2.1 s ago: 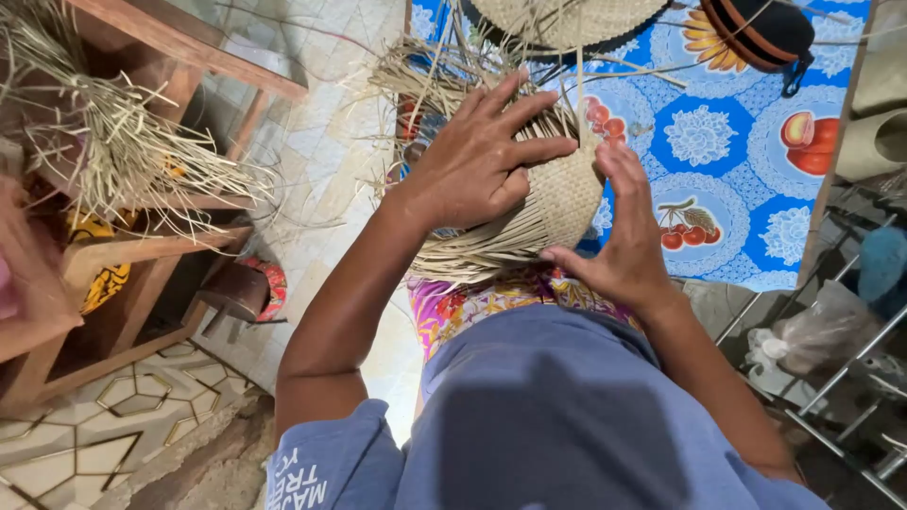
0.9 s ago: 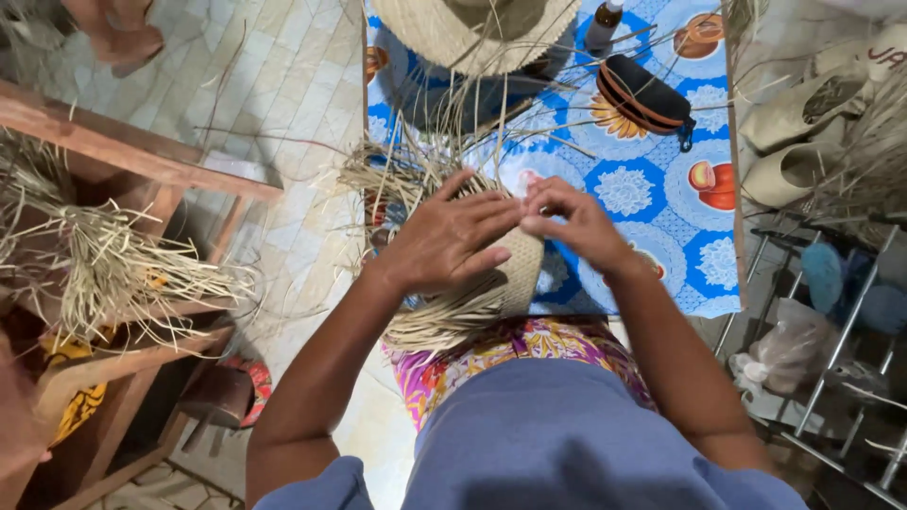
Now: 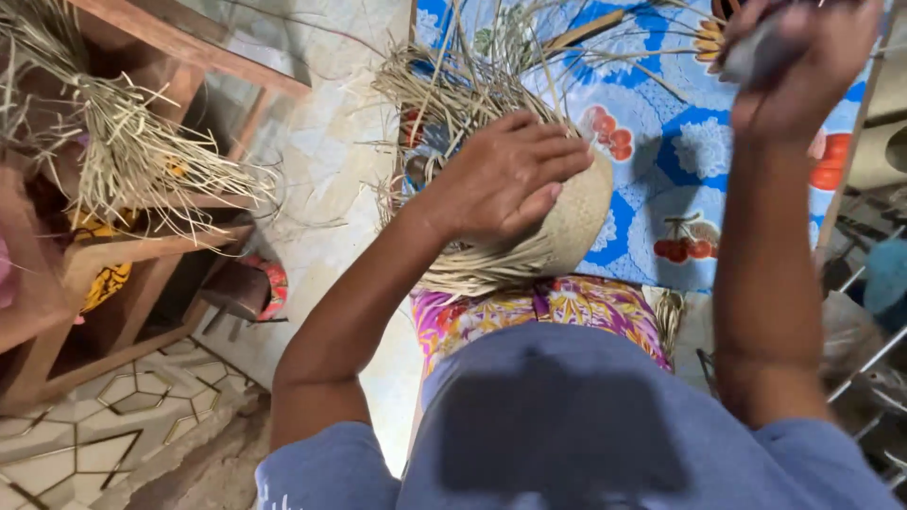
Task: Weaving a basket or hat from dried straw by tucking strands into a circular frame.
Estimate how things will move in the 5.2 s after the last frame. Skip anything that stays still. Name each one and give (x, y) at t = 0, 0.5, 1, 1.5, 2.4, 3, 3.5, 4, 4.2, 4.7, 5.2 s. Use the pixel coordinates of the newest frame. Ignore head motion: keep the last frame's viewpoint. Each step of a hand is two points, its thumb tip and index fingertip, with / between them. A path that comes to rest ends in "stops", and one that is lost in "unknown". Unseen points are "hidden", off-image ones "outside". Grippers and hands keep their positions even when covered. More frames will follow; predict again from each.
partly woven straw hat on a wooden mold: (531, 201) (520, 215) (510, 228) (504, 222) (519, 214) (519, 213) (523, 214) (518, 214) (516, 210) (516, 207) (503, 224)
small brown bottle with white cap: (651, 142) (548, 293) (556, 218) (556, 189) (607, 234) (625, 207) (621, 167) (608, 156) (596, 233) (582, 242) (575, 175)
left hand: (561, 191)/(593, 154) (553, 195)/(581, 156) (556, 197)/(560, 169) (562, 197)/(556, 172) (551, 197)/(563, 158) (546, 194)/(564, 161) (550, 195)/(562, 163) (548, 192)/(563, 158) (546, 191)/(558, 160) (553, 190)/(565, 154) (539, 177)/(565, 168)

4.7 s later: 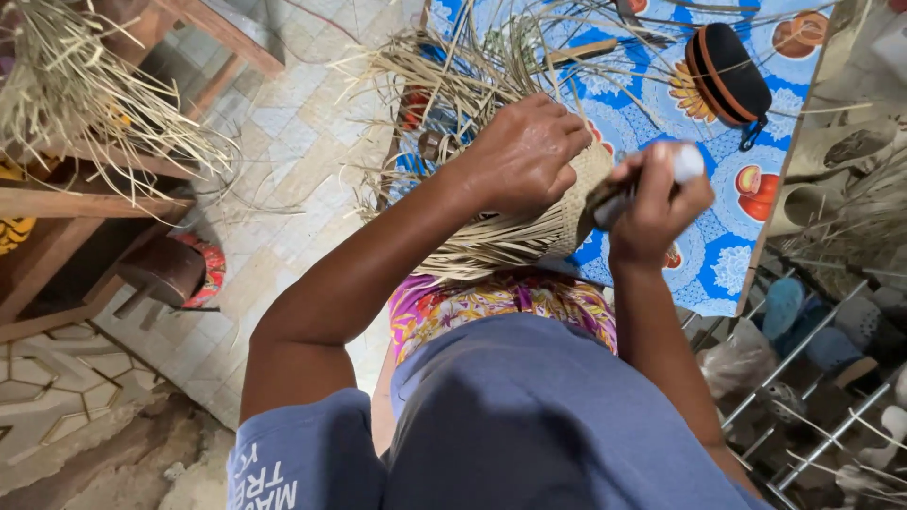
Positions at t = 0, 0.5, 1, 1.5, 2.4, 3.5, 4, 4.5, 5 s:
partly woven straw hat on a wooden mold: (531, 184) (524, 195) (524, 198) (521, 193) (516, 193) (521, 189) (528, 189) (544, 181) (547, 183)
small brown bottle with white cap: (641, 190) (627, 131) (614, 224) (605, 237) (600, 156) (618, 178) (625, 147) (643, 134) (643, 133)
left hand: (572, 170)/(583, 140) (572, 148)/(587, 149) (552, 142)/(580, 149) (544, 138)/(575, 144) (544, 138)/(566, 148) (541, 139)/(576, 142) (537, 140)/(575, 143) (557, 136)/(593, 138) (557, 137)/(597, 136)
right hand: (663, 138)/(638, 156) (646, 76)/(616, 106) (627, 186)/(610, 197) (612, 197)/(603, 205) (608, 120)/(591, 139) (625, 126)/(605, 149) (634, 97)/(609, 127) (653, 95)/(639, 109) (658, 87)/(644, 105)

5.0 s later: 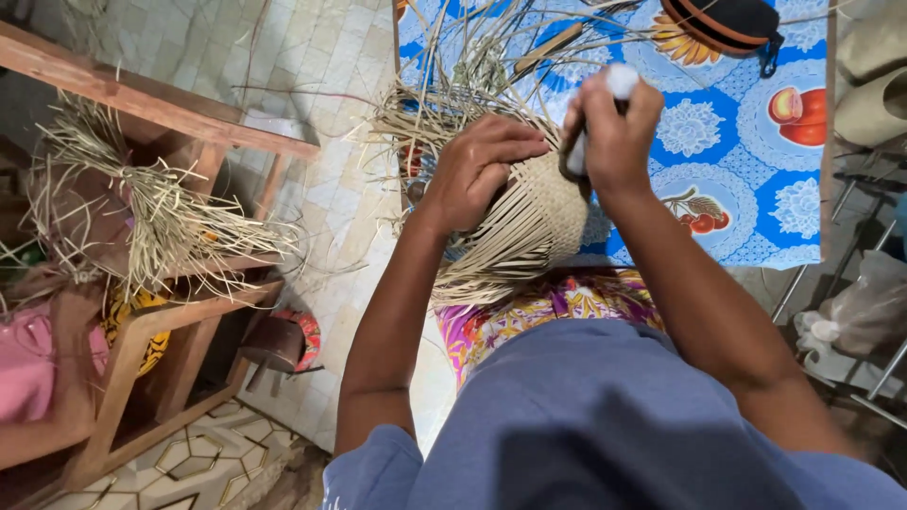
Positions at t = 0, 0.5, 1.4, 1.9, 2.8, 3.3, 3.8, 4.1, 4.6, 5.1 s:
small brown bottle with white cap: (595, 127) (674, 78) (700, 122) stops
left hand: (507, 163)/(548, 147) (505, 166)/(547, 153) (507, 182)/(467, 126) (502, 226)/(493, 176) (496, 222)/(489, 181) (494, 220)/(489, 180) (493, 220)/(487, 181) stops
right hand: (588, 83)/(581, 104) (683, 34)/(672, 45) (560, 180)/(563, 174) (544, 188)/(544, 176) (535, 171)/(547, 169) (553, 204)/(552, 178) (541, 198)/(547, 179) (536, 191)/(546, 178) (527, 175)/(549, 170) (545, 228)/(543, 214)

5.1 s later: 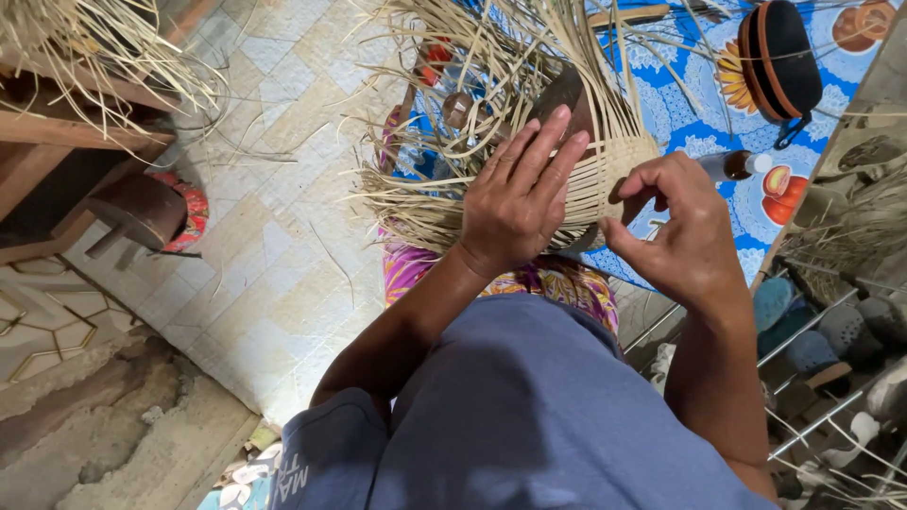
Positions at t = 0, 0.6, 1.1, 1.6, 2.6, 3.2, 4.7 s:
right hand: (609, 214)/(623, 200) (611, 198)/(630, 198) (613, 182)/(632, 197) (610, 167)/(638, 191) (617, 138)/(647, 170) (654, 135)/(652, 145) (642, 146)/(650, 154)

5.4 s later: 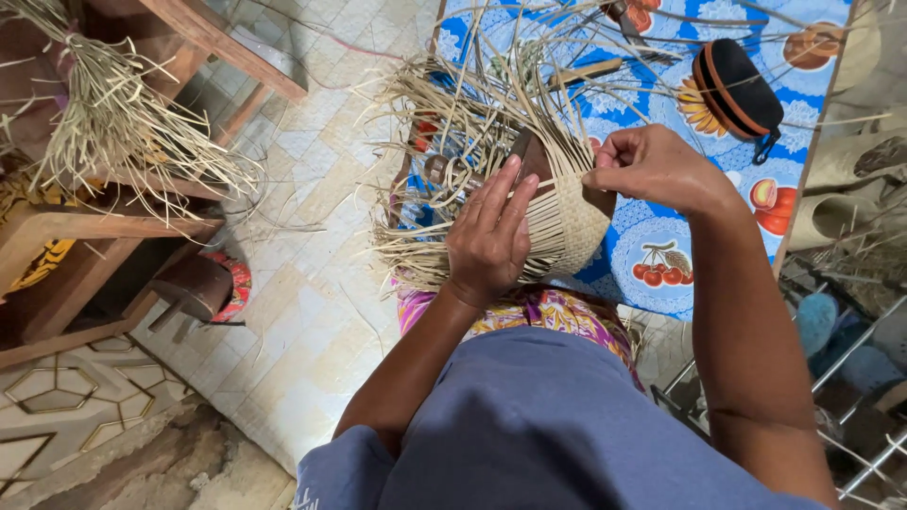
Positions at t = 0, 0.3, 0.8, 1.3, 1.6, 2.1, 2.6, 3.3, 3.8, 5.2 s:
right hand: (595, 182)/(603, 184) (592, 180)/(605, 185) (587, 179)/(600, 188) (587, 179)/(600, 188) (592, 178)/(600, 185) (586, 186)/(601, 192) (584, 186)/(603, 194) (576, 187)/(603, 192) (574, 192)/(601, 192) (570, 233)/(619, 168)

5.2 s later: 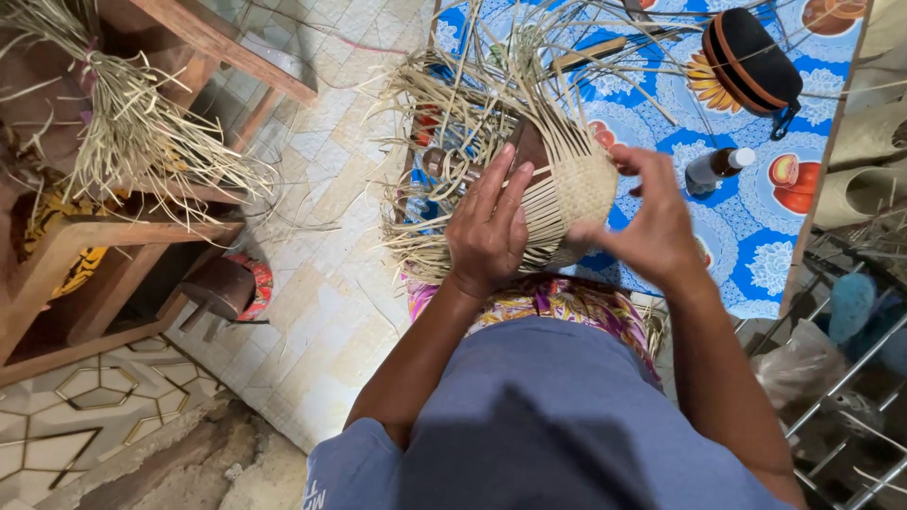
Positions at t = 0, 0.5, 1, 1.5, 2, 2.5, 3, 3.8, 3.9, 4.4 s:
partly woven straw hat on a wooden mold: (541, 191) (549, 184) (555, 189) (540, 196) (539, 199) (525, 185) (541, 139) (544, 186) (545, 183) (540, 198)
left hand: (518, 205)/(530, 162) (524, 203)/(535, 159) (520, 207)/(520, 156) (478, 197)/(466, 151) (486, 194)/(409, 185) (460, 185)/(450, 177) (463, 139)/(467, 136) (478, 199)/(454, 181) (479, 200)/(454, 181) (474, 214)/(450, 196)
right hand: (568, 221)/(616, 153) (576, 192)/(612, 158) (647, 146)/(631, 142) (629, 188)/(617, 151) (630, 184)/(616, 152) (623, 175)/(614, 140) (638, 140)/(624, 95) (628, 188)/(607, 150) (628, 188)/(609, 149) (619, 196)/(601, 162)

